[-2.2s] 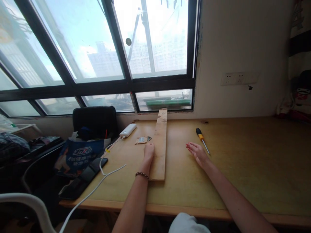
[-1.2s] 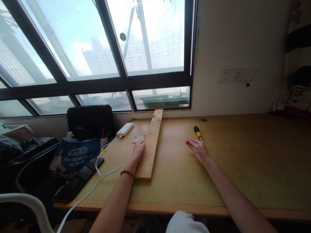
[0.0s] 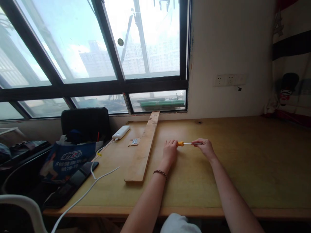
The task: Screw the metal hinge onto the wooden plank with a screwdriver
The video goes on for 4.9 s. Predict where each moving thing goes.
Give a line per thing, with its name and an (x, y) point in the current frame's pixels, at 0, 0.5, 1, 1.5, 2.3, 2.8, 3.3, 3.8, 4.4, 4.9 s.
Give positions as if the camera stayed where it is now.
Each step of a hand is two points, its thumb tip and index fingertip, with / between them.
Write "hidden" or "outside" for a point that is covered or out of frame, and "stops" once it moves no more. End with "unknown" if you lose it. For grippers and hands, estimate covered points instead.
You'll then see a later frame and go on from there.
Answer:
yellow and black screwdriver: (183, 144) (165, 140) (159, 143) stops
left hand: (177, 147)/(179, 143) (167, 144)/(164, 144) (159, 145)/(159, 144) (159, 146)/(160, 146) (162, 145)/(162, 146) (159, 146)/(161, 146) (159, 145)/(161, 146) (159, 145)/(161, 146) (160, 145)/(162, 145) (183, 145)/(189, 149)
right hand: (193, 144)/(192, 142) (196, 140)/(197, 140) (194, 140)/(194, 141) (193, 141)/(193, 142) (189, 143)/(189, 145) (188, 144)/(188, 146) (188, 144)/(188, 146) (188, 145)/(188, 146) (188, 145)/(188, 147) (182, 145)/(184, 155)

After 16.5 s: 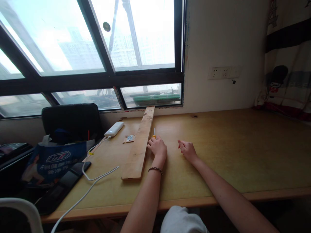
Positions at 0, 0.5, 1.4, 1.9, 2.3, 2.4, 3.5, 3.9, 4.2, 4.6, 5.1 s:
yellow and black screwdriver: (154, 138) (156, 135) (200, 134) (205, 137) (204, 138) (204, 138) (204, 137) (206, 142) stops
left hand: (159, 141)/(158, 139) (160, 141)/(161, 136) (194, 150)/(195, 148) (196, 152)/(192, 156) (196, 152)/(192, 157) (195, 153)/(192, 157) (195, 153)/(192, 157) (195, 154)/(192, 157) (189, 148)/(186, 151) (137, 135)/(136, 135) (132, 141)/(132, 145)
right hand: (179, 141)/(179, 149) (180, 141)/(179, 149) (198, 135)/(199, 136) (207, 141)/(207, 140) (207, 141)/(206, 140) (207, 141)/(206, 140) (200, 140)/(206, 139) (191, 137)/(193, 133) (185, 137)/(184, 138) (164, 143)/(164, 143) (143, 153)/(145, 148)

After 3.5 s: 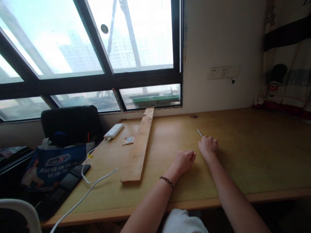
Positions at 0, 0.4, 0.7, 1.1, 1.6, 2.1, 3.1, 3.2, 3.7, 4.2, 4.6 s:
wooden plank: (140, 144) (140, 144) (140, 144) (140, 144) (141, 144) (145, 144) (172, 140) (172, 140) (174, 142) stops
left hand: (195, 154)/(192, 159) (194, 155)/(192, 159) (189, 149)/(185, 153) (136, 137)/(135, 137) (131, 143)/(132, 147) (136, 142)/(136, 147) (167, 152)/(168, 143) (168, 152)/(168, 143) stops
right hand: (200, 141)/(206, 139) (191, 138)/(193, 134) (184, 138)/(184, 139) (163, 145)/(163, 145) (143, 155)/(144, 150) (144, 155)/(146, 151) (177, 153)/(176, 146) (178, 153)/(177, 147) (180, 153)/(178, 147) (181, 153)/(178, 148) (181, 149)/(179, 147)

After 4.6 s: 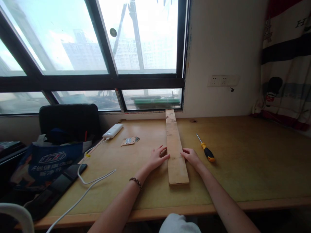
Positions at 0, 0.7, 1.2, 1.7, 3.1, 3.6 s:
left hand: (170, 155)/(169, 148) (168, 153)/(170, 144) (169, 156)/(171, 145) (170, 157)/(172, 146) (163, 147)/(160, 158) (163, 148)/(160, 158)
right hand: (180, 153)/(178, 151) (185, 152)/(189, 147) (186, 152)/(190, 148) (188, 153)/(191, 149) (190, 145)/(190, 146) (193, 154)/(191, 157)

